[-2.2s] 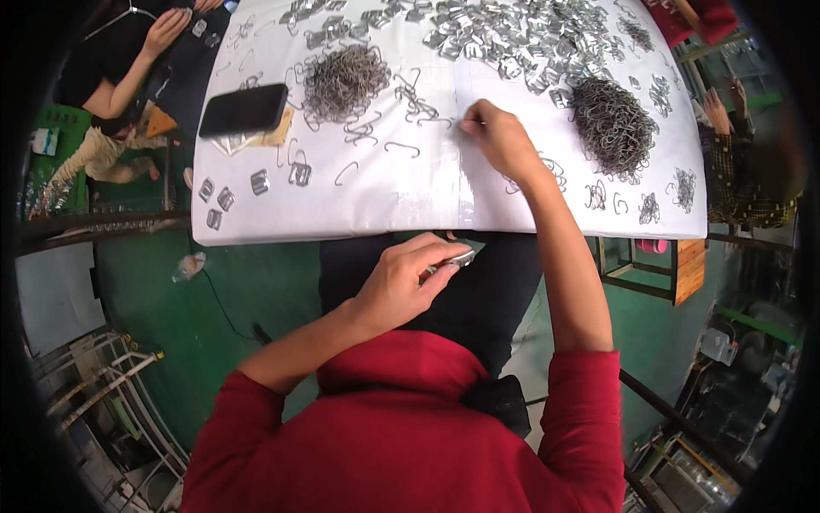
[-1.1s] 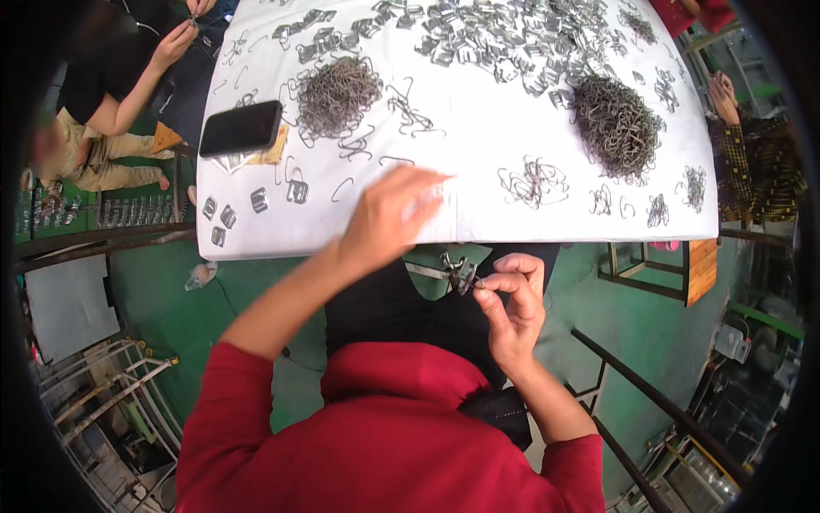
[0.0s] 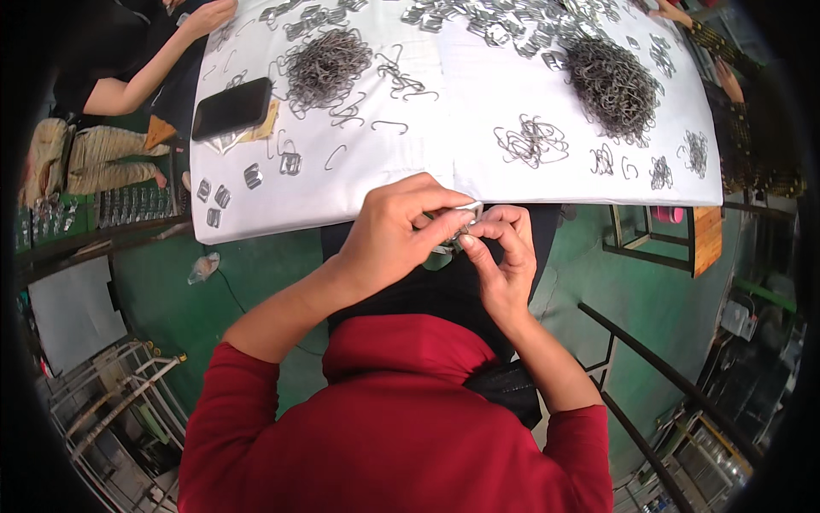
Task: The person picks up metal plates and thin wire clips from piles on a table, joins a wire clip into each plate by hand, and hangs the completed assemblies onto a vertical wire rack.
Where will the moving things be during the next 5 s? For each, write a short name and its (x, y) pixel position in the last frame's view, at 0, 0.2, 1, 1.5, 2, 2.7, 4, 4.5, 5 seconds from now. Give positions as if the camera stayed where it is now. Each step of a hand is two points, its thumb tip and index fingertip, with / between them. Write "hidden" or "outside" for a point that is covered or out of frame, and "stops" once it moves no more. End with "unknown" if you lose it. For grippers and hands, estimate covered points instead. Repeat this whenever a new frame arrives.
chain of metal plates and wire hooks: (451, 241) (451, 230) (447, 241) (508, 263) hidden outside hidden hidden hidden
thin wire hook: (389, 124) (389, 124) (462, 192) (545, 273) hidden hidden hidden hidden hidden
slotted metal plate: (468, 210) (458, 220) (447, 239) hidden hidden hidden hidden hidden hidden
left hand: (457, 215)/(467, 199) (449, 230)/(456, 214) (438, 253)/(452, 231) (493, 280)/(535, 235) (533, 179)/(560, 169) (513, 181)/(524, 182) (478, 212)/(493, 212) (370, 206)/(385, 198) (367, 199)/(377, 190)
right hand: (461, 239)/(468, 232) (470, 233)/(474, 223) (470, 203)/(471, 198) (526, 278)/(533, 273) unknown

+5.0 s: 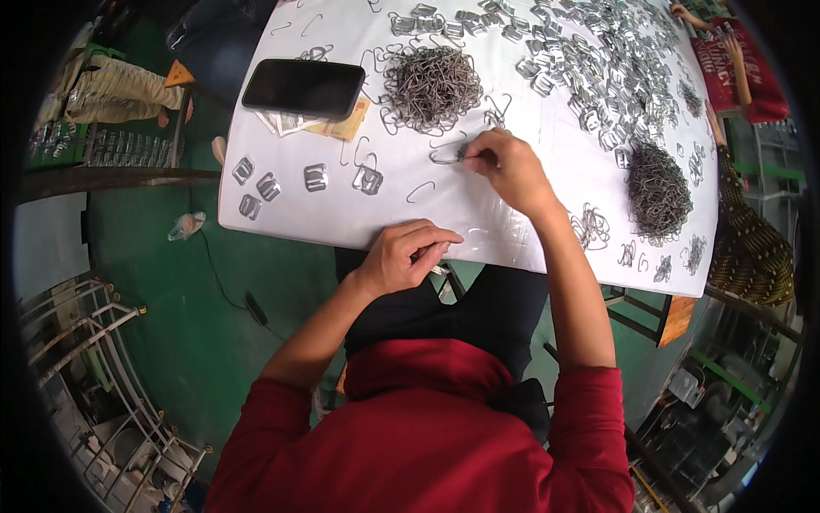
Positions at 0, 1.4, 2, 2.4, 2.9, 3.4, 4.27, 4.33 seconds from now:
left hand: (441, 243)/(456, 239) (436, 231)/(448, 226) (418, 224)/(430, 220) (412, 219)/(422, 214) (414, 221)/(426, 215) (419, 225)/(431, 221) stops
right hand: (473, 161)/(475, 156) (455, 166)/(463, 157) (653, 264)/(648, 267) (629, 252)/(629, 255) (633, 252)/(633, 250) (629, 254)/(632, 251) (670, 263)/(674, 263) (672, 256)/(678, 254)

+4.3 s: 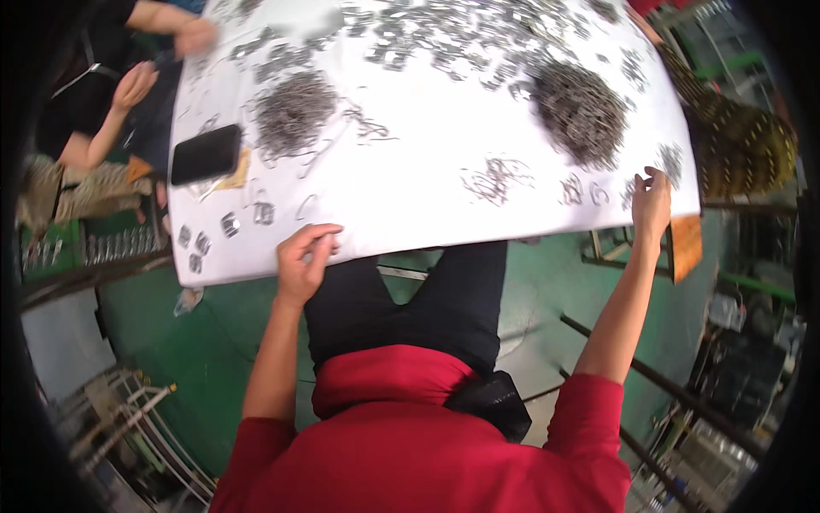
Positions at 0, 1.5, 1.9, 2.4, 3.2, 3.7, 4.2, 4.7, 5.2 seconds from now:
chain of metal plates and wire hooks: hidden hidden hidden hidden (413, 129) (416, 144) (355, 139) (279, 123) (351, 131)
slotted metal plate: hidden hidden hidden hidden (389, 134) (369, 122) (353, 112) (277, 121) (350, 129)
thin wire hook: hidden hidden hidden hidden hidden hidden hidden (361, 98) (376, 114)
left hand: (326, 238)/(337, 230) (388, 88)/(384, 73) (396, 80)/(397, 56) (419, 95)/(416, 88) (393, 139)/(398, 130) (354, 131)/(362, 128) (339, 133)/(343, 122) (268, 147)/(267, 131) (341, 148)/(339, 142)
right hand: (639, 177)/(646, 172) (427, 141)/(432, 142) (461, 156)/(459, 157) (476, 155)/(473, 159) (438, 123)/(425, 126) (437, 125)/(431, 127) (359, 145)/(367, 138) (357, 104)/(372, 100) (376, 113)/(378, 118)

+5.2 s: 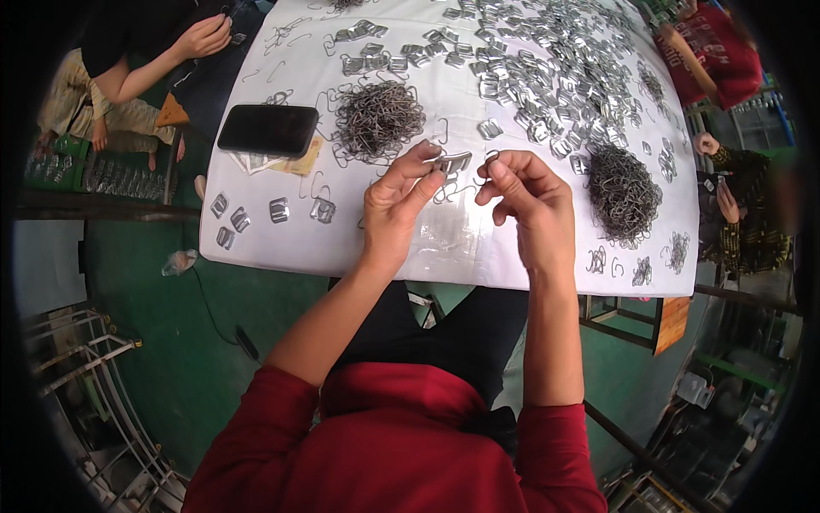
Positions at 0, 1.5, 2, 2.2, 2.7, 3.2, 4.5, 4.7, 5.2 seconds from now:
chain of metal plates and wire hooks: (452, 165) (469, 112) (422, 118) (468, 130) (584, 175) (616, 260) (478, 309) (473, 308) (467, 312)
slotted metal plate: hidden (476, 94) (432, 96) (476, 111) hidden hidden hidden hidden hidden
thin wire hook: hidden hidden (470, 137) (511, 121) hidden hidden hidden hidden hidden
slotted metal plate: hidden hidden hidden hidden hidden hidden (486, 293) (480, 294) (469, 312)
left hand: (437, 177)/(438, 172) (460, 90)/(462, 83) (414, 99)/(422, 86) (457, 117)/(465, 99) (536, 90)/(546, 79) (526, 153)/(538, 138) (469, 297)/(474, 293) (460, 301)/(467, 294) (452, 321)/(455, 312)
right hand: (493, 163)/(487, 165) (490, 125)/(495, 125) (469, 134)/(473, 139) (517, 116)/(511, 118) (627, 165)/(632, 162) (658, 277)/(657, 275) (481, 315)/(488, 313) (477, 313)/(485, 314) (498, 264)/(499, 257)

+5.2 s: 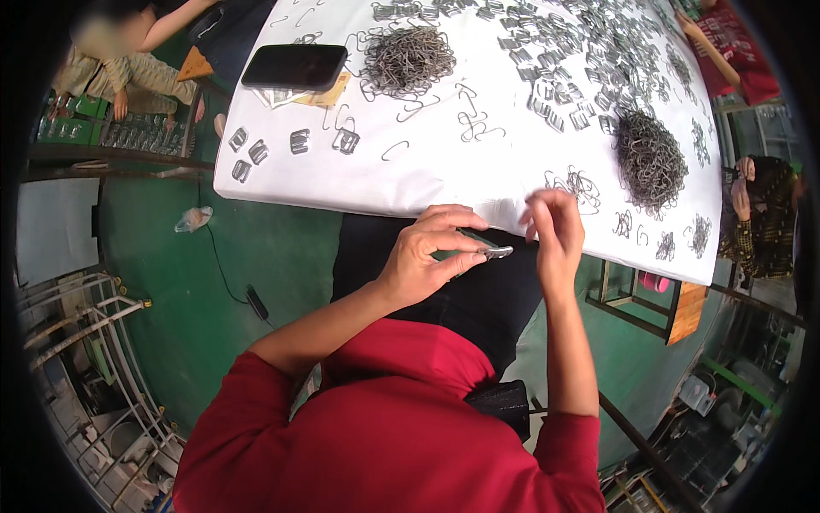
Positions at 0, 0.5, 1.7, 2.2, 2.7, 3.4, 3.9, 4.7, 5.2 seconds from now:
chain of metal plates and wire hooks: (495, 253) (480, 257) (525, 256) (519, 250) (515, 237) (496, 244) (502, 243) (513, 247) (507, 238)
slotted metal plate: hidden hidden hidden (531, 230) (517, 233) (496, 243) (499, 242) hidden hidden
left hand: (477, 261)/(482, 252) (466, 266)/(473, 255) (555, 117)/(557, 107) (521, 233)/(536, 217) (505, 241)/(520, 224) (486, 250)/(500, 237) (485, 251)/(502, 235) (548, 113)/(545, 98) (510, 202)/(513, 193)
right hand: (529, 205)/(530, 198) (438, 119)/(440, 115) (538, 276)/(542, 271) (528, 262)/(531, 257) (507, 257)/(512, 252) (467, 102)/(476, 103) (523, 241)/(524, 238) (525, 261)/(530, 257) (527, 244)/(532, 237)

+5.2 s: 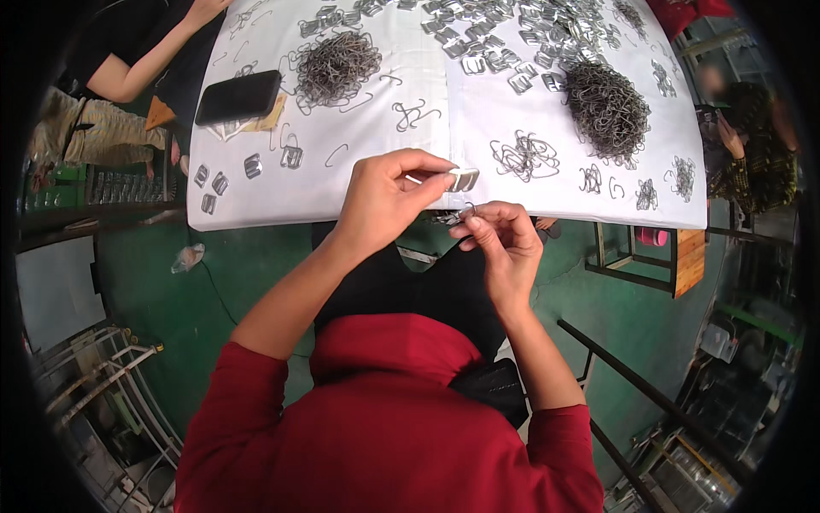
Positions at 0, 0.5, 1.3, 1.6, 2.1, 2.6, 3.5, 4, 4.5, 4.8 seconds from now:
slotted metal plate: (463, 180) (459, 208) (443, 219) (442, 214) (459, 214) hidden hidden hidden hidden hidden
thin wire hook: hidden hidden hidden (461, 166) (476, 195) hidden hidden hidden hidden hidden
slotted metal plate: hidden hidden hidden hidden hidden hidden (462, 195) (451, 214) (444, 215) (440, 214)
thin wire hook: hidden hidden hidden hidden hidden hidden (404, 109) (404, 109) (405, 104) (460, 169)
left hand: (444, 180)/(448, 171) (438, 213)/(446, 203) (426, 226)/(431, 213) (425, 222)/(431, 208) (445, 224)/(449, 209) (490, 86)/(476, 62) (446, 195)/(448, 182) (434, 221)/(435, 211) (431, 222)/(431, 211) (424, 222)/(427, 211)
right hand: (473, 218)/(477, 210) (473, 222)/(482, 216) (418, 105)/(430, 102) (470, 160)/(469, 163) (474, 206)/(476, 207) (475, 231)/(482, 227) (466, 223)/(477, 216) (484, 176)/(486, 170) (415, 108)/(417, 103) (469, 160)/(468, 161)

